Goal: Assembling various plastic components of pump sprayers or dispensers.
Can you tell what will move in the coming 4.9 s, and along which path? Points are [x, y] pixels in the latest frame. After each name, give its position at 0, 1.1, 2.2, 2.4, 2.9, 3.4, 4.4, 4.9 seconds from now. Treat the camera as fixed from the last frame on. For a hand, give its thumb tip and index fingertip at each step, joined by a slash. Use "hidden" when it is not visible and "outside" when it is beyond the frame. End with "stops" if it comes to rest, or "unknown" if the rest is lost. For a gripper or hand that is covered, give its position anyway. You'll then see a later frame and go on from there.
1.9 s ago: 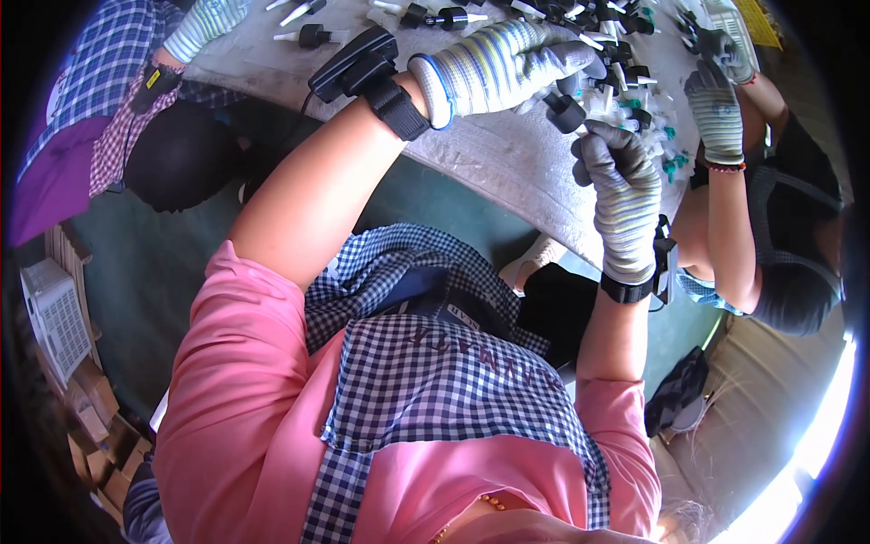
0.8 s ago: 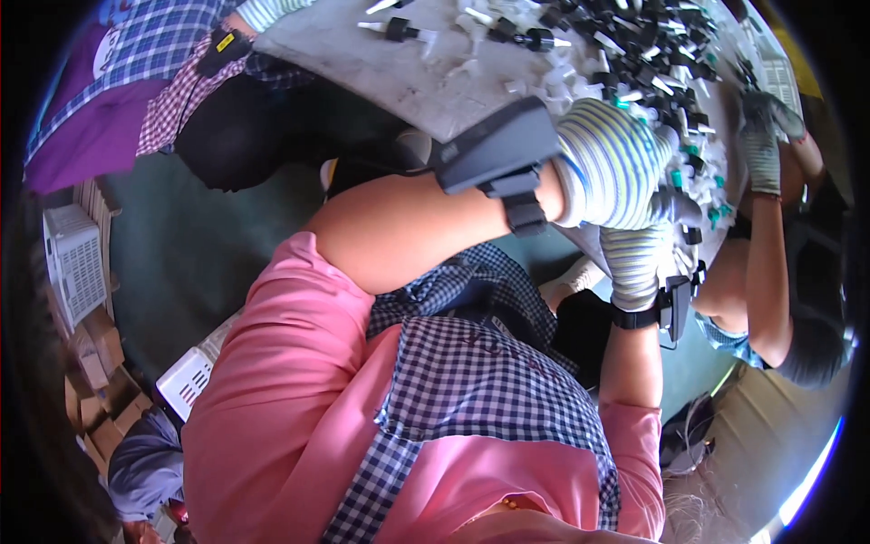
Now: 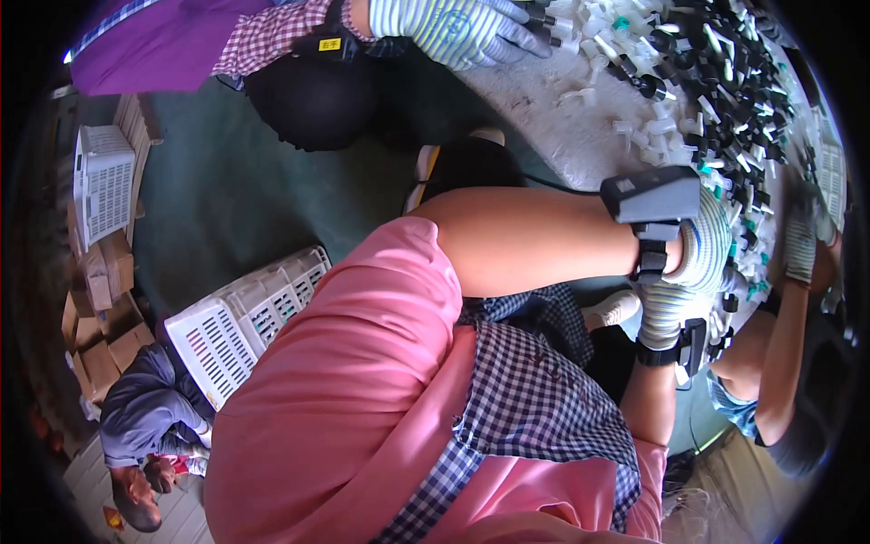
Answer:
black pump with white stem: hidden hidden hidden hidden hidden hidden [728, 227] [693, 213]
left hand: [714, 271]/[706, 234] [698, 241]/[682, 206] [709, 150]/[702, 142] [721, 185]/[724, 182] [710, 174]/[704, 168] [728, 180]/[722, 163] [726, 182]/[726, 169] [682, 168]/[680, 147]
right hand: [679, 228]/[694, 231] [656, 203]/[667, 193] [699, 254]/[711, 244] [698, 245]/[706, 236] [701, 240]/[705, 230] [705, 241]/[709, 229] [710, 240]/[699, 223] [676, 233]/[670, 225]

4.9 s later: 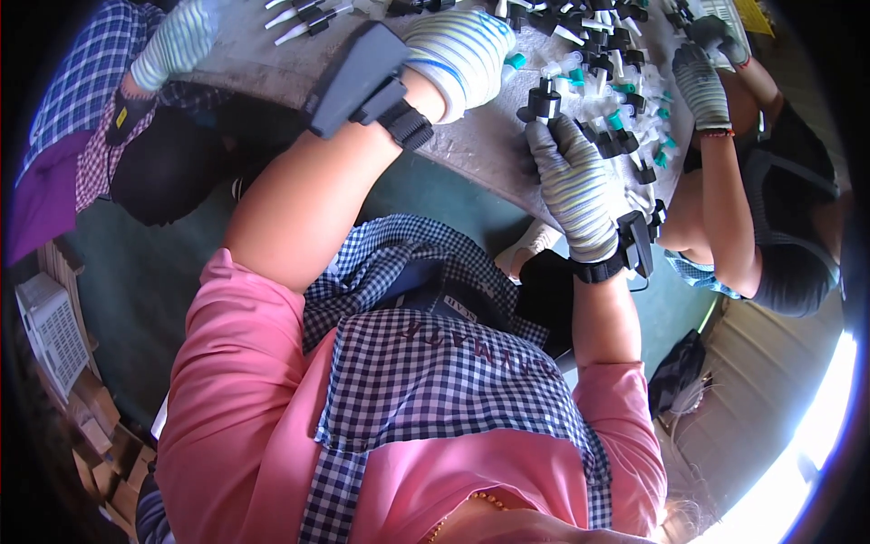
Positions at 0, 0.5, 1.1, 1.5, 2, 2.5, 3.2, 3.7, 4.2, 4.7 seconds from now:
black pump with white stem: [544, 102] [540, 102] [543, 98] [538, 105] hidden hidden [544, 129] [570, 122] [596, 131] hidden
black pump with white stem: hidden hidden hidden hidden hidden hidden hidden hidden [543, 64] [555, 113]
left hand: [508, 63]/[497, 46] [542, 42]/[545, 45] [563, 56]/[573, 51] [555, 63]/[568, 49] [533, 128]/[572, 95] [551, 140]/[538, 129] [537, 33]/[529, 17] [532, 52]/[524, 39] [544, 88]/[568, 75] [530, 60]/[535, 45]
right hand: [533, 130]/[526, 127] [531, 129]/[523, 124] [538, 126]/[521, 126] [530, 127]/[526, 116] [490, 147]/[508, 107] [496, 161]/[503, 131] [524, 136]/[541, 107] [564, 139]/[585, 102] [563, 120]/[599, 82] [548, 129]/[562, 103]

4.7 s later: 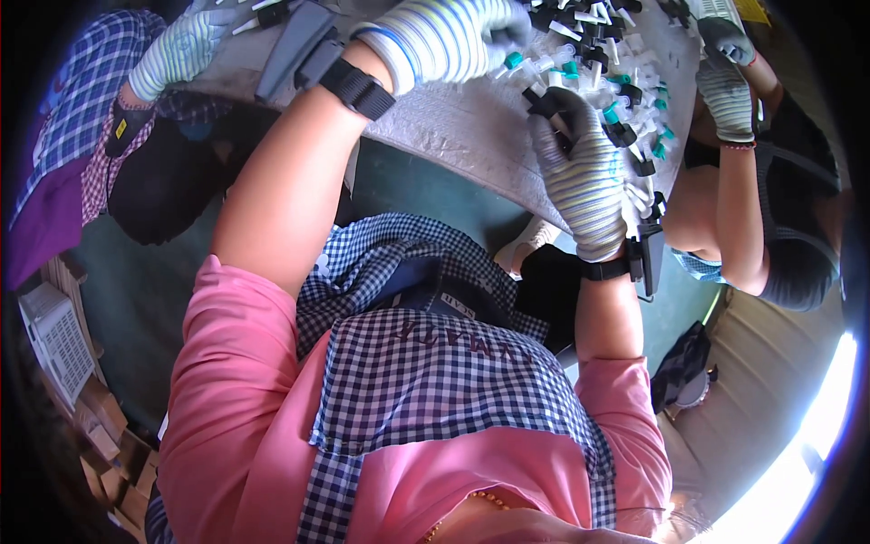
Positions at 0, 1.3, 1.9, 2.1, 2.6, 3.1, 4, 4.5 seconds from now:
black pump with white stem: [545, 106] [537, 109] [545, 108] [544, 116] hidden hidden [529, 115] [590, 127]
left hand: [515, 54]/[520, 37] [542, 66]/[552, 56] [567, 74]/[561, 53] [551, 83]/[561, 63] [589, 92]/[566, 54] [575, 121]/[544, 107] [529, 17]/outside [505, 3]/[504, 7]
right hand: [538, 123]/[553, 96] [527, 126]/[537, 99] [534, 120]/[533, 109] [531, 125]/[537, 107] [473, 140]/[490, 99] [480, 160]/[487, 128] [509, 122]/[531, 90] [554, 124]/[582, 94]

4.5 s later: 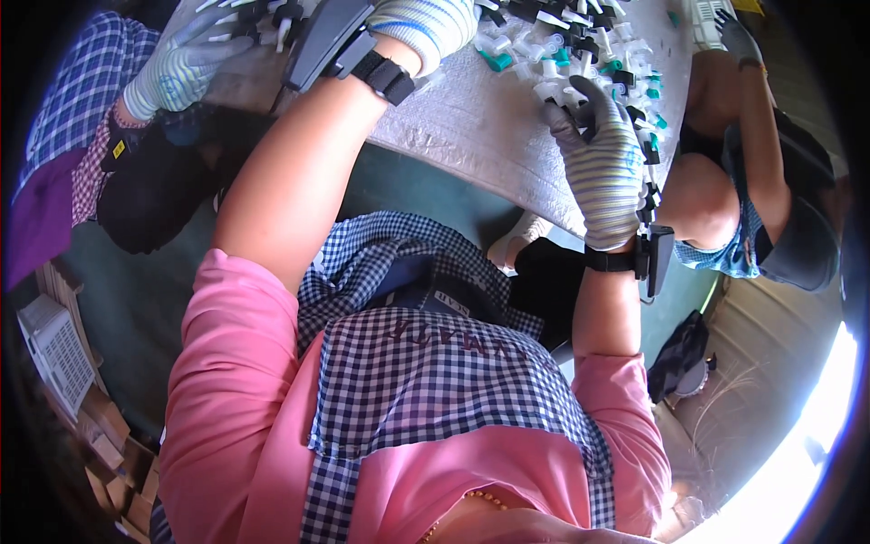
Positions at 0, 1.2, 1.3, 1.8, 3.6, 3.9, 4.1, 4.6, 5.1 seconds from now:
black pump body for teal nozzle: hidden [535, 101] [536, 102] [530, 109] hidden [487, 103] [503, 109] [529, 116] [529, 116]
teal pump nozzle: [496, 61] [515, 67] [518, 70] [520, 89] hidden [484, 75] [495, 75] [524, 88] [526, 88]
left hand: outside [515, 61]/[537, 43] [515, 66]/[534, 49] [520, 82]/[548, 69] [561, 81]/[570, 57] outside [518, 28]/[511, 6] [556, 28]/[560, 27] [560, 91]/[584, 85]
right hand: [545, 114]/[573, 85] [524, 113]/[526, 91] [524, 113]/[525, 92] [519, 121]/[526, 99] [463, 129]/[483, 88] [467, 123]/[486, 89] [487, 120]/[502, 99] [544, 120]/[570, 89] [559, 106]/[562, 85]

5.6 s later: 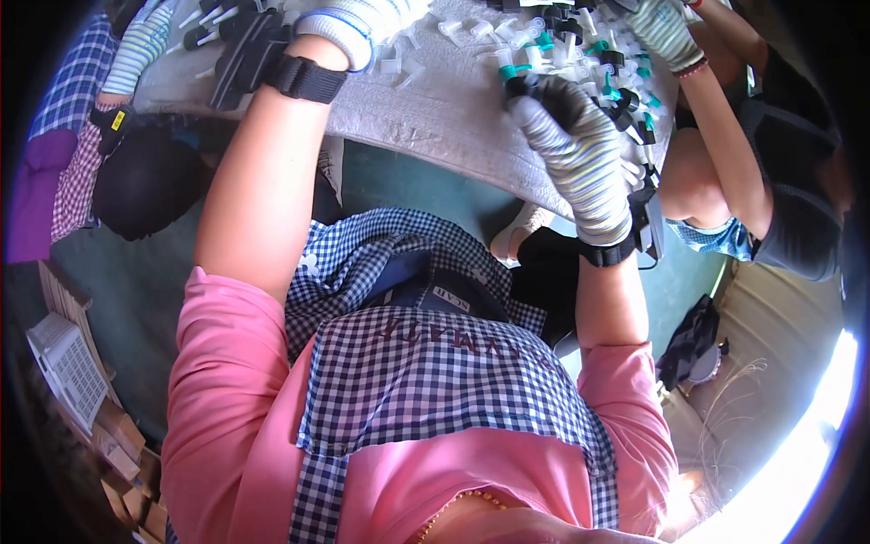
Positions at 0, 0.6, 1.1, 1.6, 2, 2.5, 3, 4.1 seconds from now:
black pump with white stem: hidden [428, 109] [430, 101] [500, 66] [500, 73] [485, 89] [478, 105] hidden
white pump nozzle: hidden hidden hidden [466, 48] [470, 44] [467, 78] [465, 101] hidden
left hand: outside [420, 70]/[431, 48] [450, 43]/[463, 19] [487, 32]/[504, 30] [483, 46]/[513, 42] [508, 46]/[520, 61] [548, 26]/[549, 27] [562, 106]/[536, 87]
right hand: [512, 108]/[515, 94] [448, 142]/[460, 99] [456, 123]/[456, 94] [508, 91]/[500, 88] [505, 97]/[501, 91] [473, 107]/[474, 95] [456, 117]/[471, 87] [463, 135]/[460, 104]

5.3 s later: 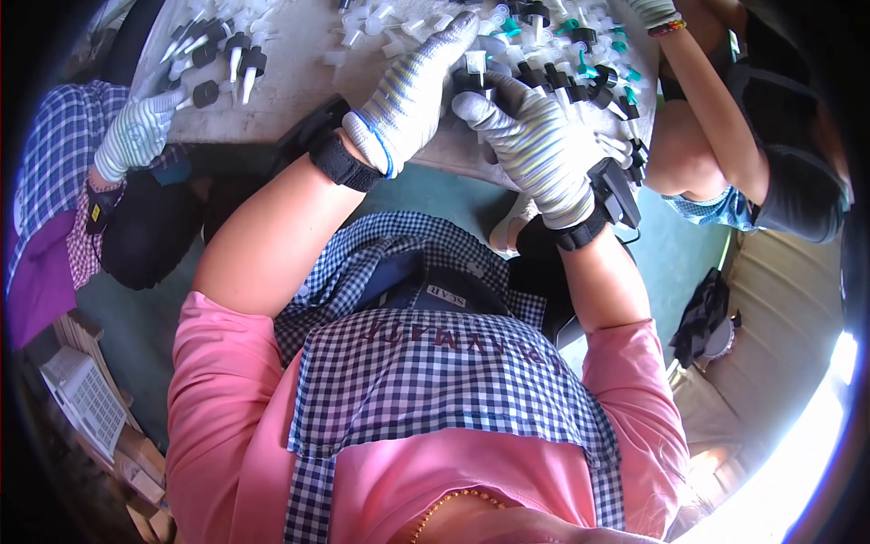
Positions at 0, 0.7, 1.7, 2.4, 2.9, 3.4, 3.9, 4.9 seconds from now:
black pump body for teal nozzle: [496, 83] [496, 83] [496, 83] [496, 83] [496, 83] [496, 83] [507, 36] [439, 53]
teal pump nozzle: [463, 69] [463, 69] [463, 69] [463, 69] [463, 69] [463, 69] [445, 52] [424, 34]
bunch of assembled black and white pumps: [560, 82] [560, 82] [513, 79] [505, 57] [474, 25] [435, 23] [140, 307] hidden
left hand: [461, 24]/[502, 40] [486, 52]/[489, 50] [502, 117]/[504, 39] [481, 84]/[505, 33] [493, 32]/[496, 18] outside [132, 310]/[121, 278] [160, 239]/[150, 229]
right hand: [450, 107]/[463, 85] [619, 80]/[620, 57] [534, 102]/[540, 48] [529, 86]/[526, 38] [517, 48]/[539, 9] [557, 22]/[556, 3] [489, 26]/[494, 11] [428, 61]/[422, 21]

